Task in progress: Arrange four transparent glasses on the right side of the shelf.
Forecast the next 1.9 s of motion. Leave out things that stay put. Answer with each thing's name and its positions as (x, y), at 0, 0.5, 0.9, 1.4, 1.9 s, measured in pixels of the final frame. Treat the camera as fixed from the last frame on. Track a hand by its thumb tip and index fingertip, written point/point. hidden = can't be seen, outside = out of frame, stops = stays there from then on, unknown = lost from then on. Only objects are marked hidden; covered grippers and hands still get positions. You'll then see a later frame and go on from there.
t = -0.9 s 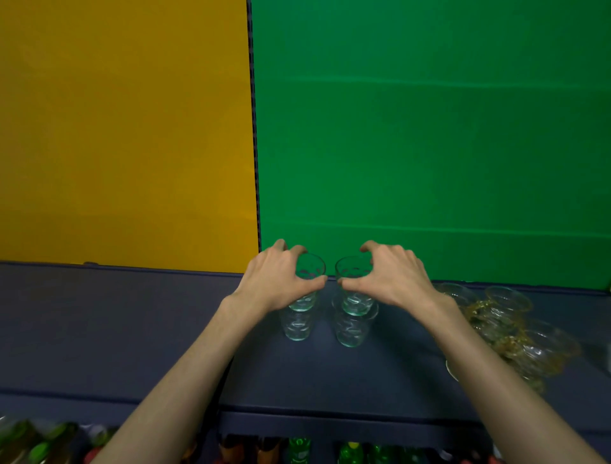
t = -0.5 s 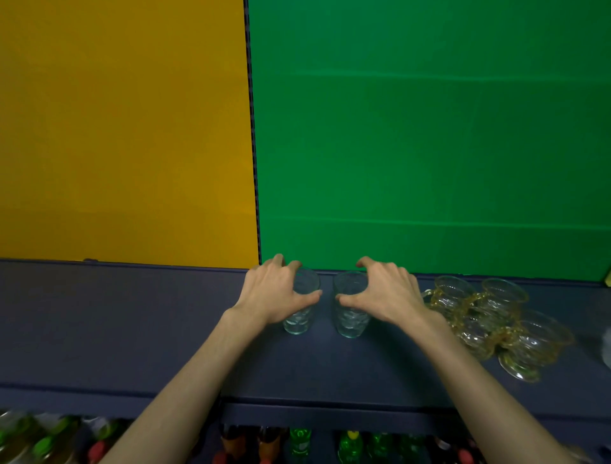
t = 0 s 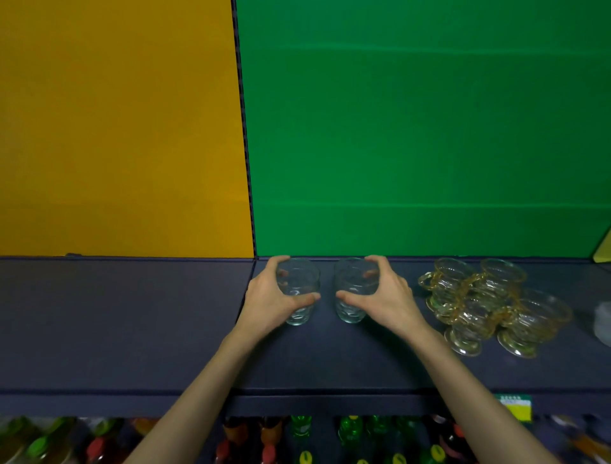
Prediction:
clear drinking glass: (298, 284) (301, 306) stops
clear drinking glass: (354, 282) (364, 303) (359, 310) (356, 306) (355, 306)
clear drinking glass: (298, 310) (303, 333) (304, 334) (299, 331) (299, 331)
clear drinking glass: (351, 309) (360, 330) (356, 334) (352, 330) (352, 330)
left hand: (321, 295)/(288, 256) (327, 321)/(291, 289) (326, 347)/(290, 314) (316, 346)/(286, 316) (318, 346)/(285, 316)
right hand: (336, 295)/(365, 261) (345, 318)/(370, 275) (345, 346)/(365, 312) (343, 350)/(355, 321) (341, 348)/(355, 318)

